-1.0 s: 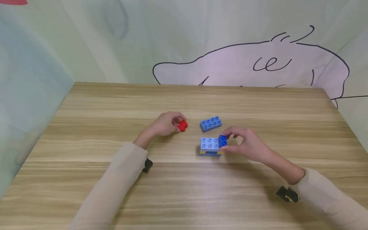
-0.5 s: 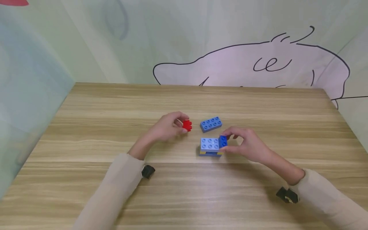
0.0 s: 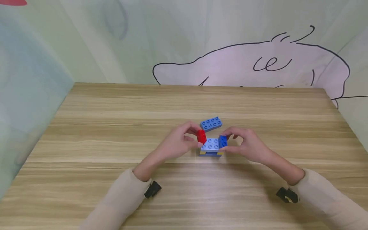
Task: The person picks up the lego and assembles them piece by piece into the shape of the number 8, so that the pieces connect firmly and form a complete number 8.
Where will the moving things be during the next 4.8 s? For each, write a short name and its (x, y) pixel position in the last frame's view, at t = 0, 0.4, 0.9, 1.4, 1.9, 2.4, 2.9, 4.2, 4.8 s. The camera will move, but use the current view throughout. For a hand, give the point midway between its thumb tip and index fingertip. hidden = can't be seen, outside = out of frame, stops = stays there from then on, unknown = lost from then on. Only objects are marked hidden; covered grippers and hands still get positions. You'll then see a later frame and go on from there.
blue eight-stud lego brick: (211, 124) (211, 124) (211, 124) (211, 124) (211, 124) (211, 124) (211, 124) (220, 127) (216, 138)
left hand: (195, 137) (198, 141) stops
right hand: (213, 143) (213, 143) (213, 143) (213, 143) (213, 142) (218, 128) (212, 123) (221, 128) (216, 138)

